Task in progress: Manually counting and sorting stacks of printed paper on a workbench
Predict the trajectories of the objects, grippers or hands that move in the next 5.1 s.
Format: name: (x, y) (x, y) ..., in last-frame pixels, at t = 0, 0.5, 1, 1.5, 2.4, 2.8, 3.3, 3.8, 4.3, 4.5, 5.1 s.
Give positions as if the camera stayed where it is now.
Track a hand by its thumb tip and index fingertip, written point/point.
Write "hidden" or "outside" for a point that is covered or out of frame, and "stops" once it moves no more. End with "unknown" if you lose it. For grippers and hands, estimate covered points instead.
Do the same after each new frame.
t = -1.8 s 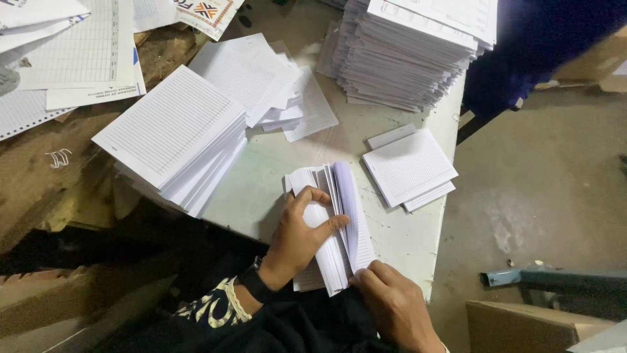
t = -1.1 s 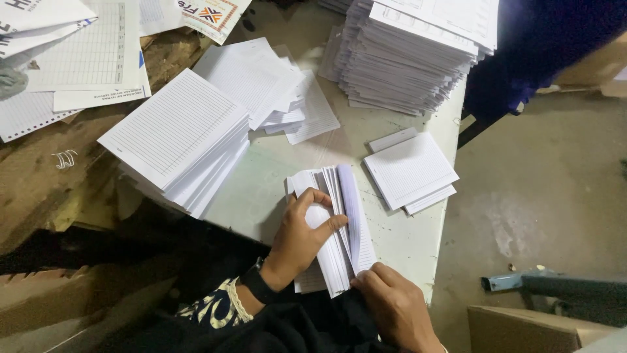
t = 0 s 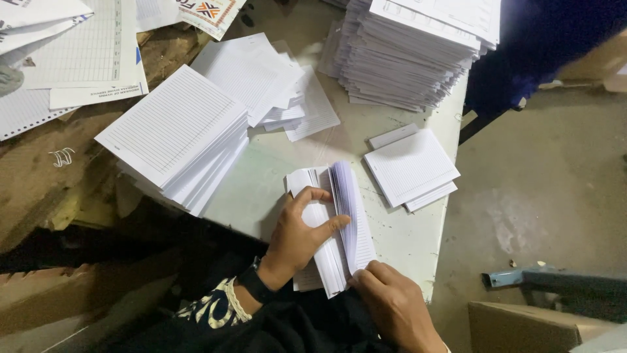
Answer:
bundle of lined paper sheets: (336, 226) (335, 226) (335, 228) (335, 226) (335, 229) (338, 226) (340, 225) (340, 228) (334, 236) (339, 233) (359, 249)
left hand: (346, 220)/(330, 201) (345, 220)/(328, 200) (332, 216)/(318, 198) (346, 221)/(330, 200) (333, 220)/(328, 182) (348, 225)/(330, 201) (347, 222)/(328, 201) (335, 218)/(316, 181) (324, 221)/(309, 182) (300, 219)/(263, 176) (325, 241)/(312, 219)
right hand: (358, 282)/(358, 288) (356, 284)/(356, 287) (358, 277)/(376, 280) (357, 282)/(360, 288) (366, 271)/(378, 281) (359, 285)/(364, 289) (361, 286)/(360, 288) (358, 280)/(378, 296) (341, 237)/(343, 222) (355, 239)/(357, 217) (355, 246)/(366, 226)

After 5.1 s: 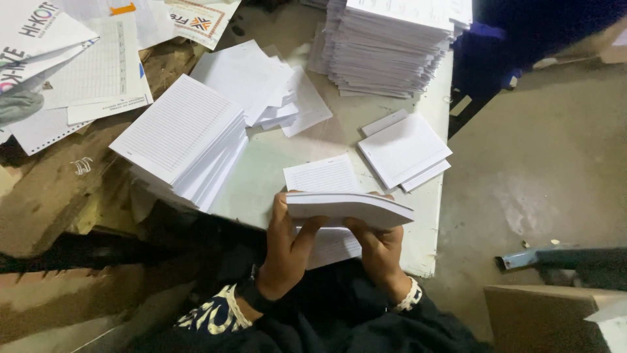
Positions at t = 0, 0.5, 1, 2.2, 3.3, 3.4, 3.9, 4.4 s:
bundle of lined paper sheets: (345, 210) (376, 165) (406, 143) stops
bundle of lined paper sheets: (325, 201) (325, 201) (325, 201) (325, 201) (333, 201) (329, 204) (340, 197) (339, 197)
left hand: (320, 214)/(306, 196) (337, 208)/(325, 192) (295, 206)/(286, 190) (342, 210)/(341, 199) (337, 202)/(336, 200) (335, 202)/(336, 200) (330, 197)/(331, 192) (352, 209)/(322, 183)
right hand: (350, 219)/(357, 201) (397, 182)/(403, 163) (419, 144)/(423, 139) (369, 247)/(379, 251) (357, 249)/(374, 256) (361, 245)/(381, 256) (352, 254)/(375, 263) (359, 258)/(375, 265)

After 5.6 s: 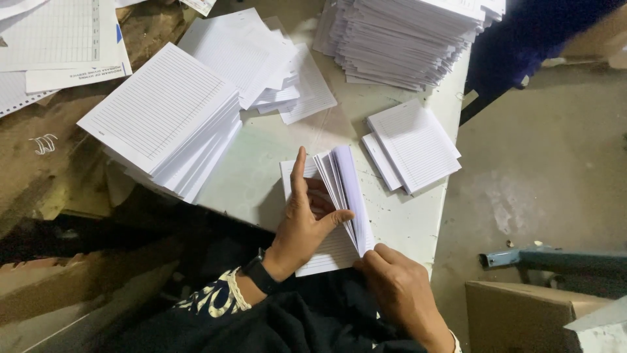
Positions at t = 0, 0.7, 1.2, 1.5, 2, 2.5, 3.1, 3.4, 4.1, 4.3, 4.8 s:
left hand: (352, 214)/(300, 150) (351, 212)/(331, 199) (347, 210)/(327, 198) (341, 205)/(312, 168) (351, 213)/(328, 192) (344, 209)/(323, 189) (349, 210)/(328, 192) (348, 209)/(328, 192) (349, 209)/(329, 193) (348, 208)/(326, 193) (344, 207)/(326, 193)

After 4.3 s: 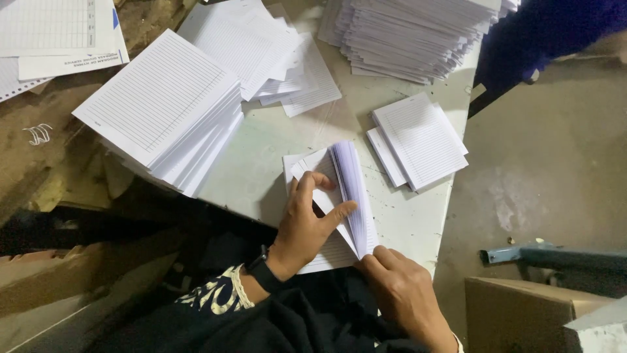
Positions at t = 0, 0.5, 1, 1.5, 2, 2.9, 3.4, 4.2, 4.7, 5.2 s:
left hand: (353, 206)/(330, 189) (349, 204)/(330, 189) (335, 200)/(312, 158) (353, 207)/(329, 187) (339, 197)/(313, 162) (351, 206)/(330, 185) (344, 200)/(331, 186) (349, 202)/(330, 185) (339, 200)/(317, 171) (345, 198)/(334, 190)

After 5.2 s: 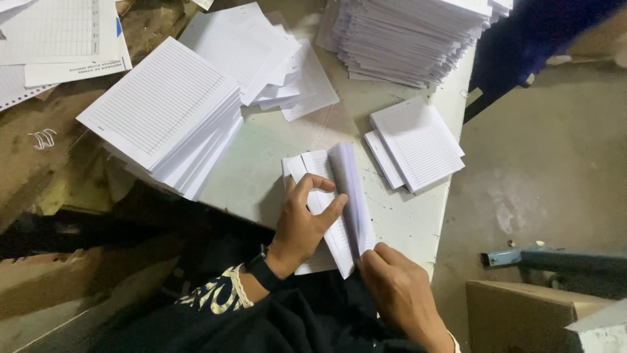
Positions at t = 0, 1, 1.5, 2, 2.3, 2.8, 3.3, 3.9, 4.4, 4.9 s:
left hand: (342, 199)/(331, 192) (328, 200)/(327, 176) (347, 203)/(326, 188) (327, 202)/(329, 171) (340, 201)/(331, 195) (347, 204)/(326, 194) (328, 196)/(309, 170) (344, 202)/(327, 181) (330, 196)/(307, 155) (344, 202)/(326, 175)
right hand: (362, 262)/(373, 272) (363, 268)/(369, 277) (362, 270)/(365, 275) (361, 265)/(377, 267) (360, 265)/(372, 275) (360, 275)/(357, 269) (354, 270)/(365, 278) (360, 276)/(357, 272) (361, 271)/(362, 275) (359, 276)/(355, 270)

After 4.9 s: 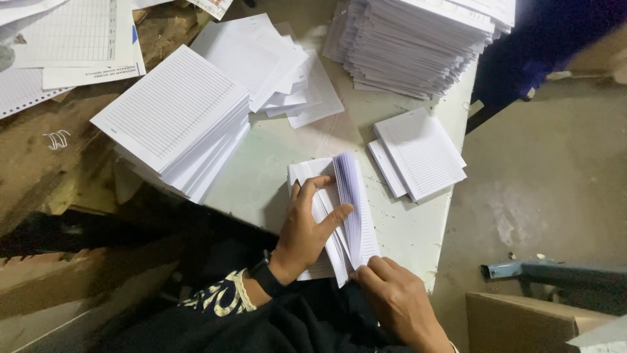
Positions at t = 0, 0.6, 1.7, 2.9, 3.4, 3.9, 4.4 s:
left hand: (349, 208)/(331, 181) (334, 203)/(313, 163) (342, 204)/(330, 184) (347, 207)/(331, 188) (343, 202)/(332, 187) (338, 208)/(327, 184) (339, 206)/(333, 193)
right hand: (362, 283)/(357, 277) (363, 278)/(362, 281) (360, 278)/(363, 284) (362, 281)/(361, 283) (360, 278)/(364, 283) (369, 278)/(367, 282) (359, 271)/(372, 283)

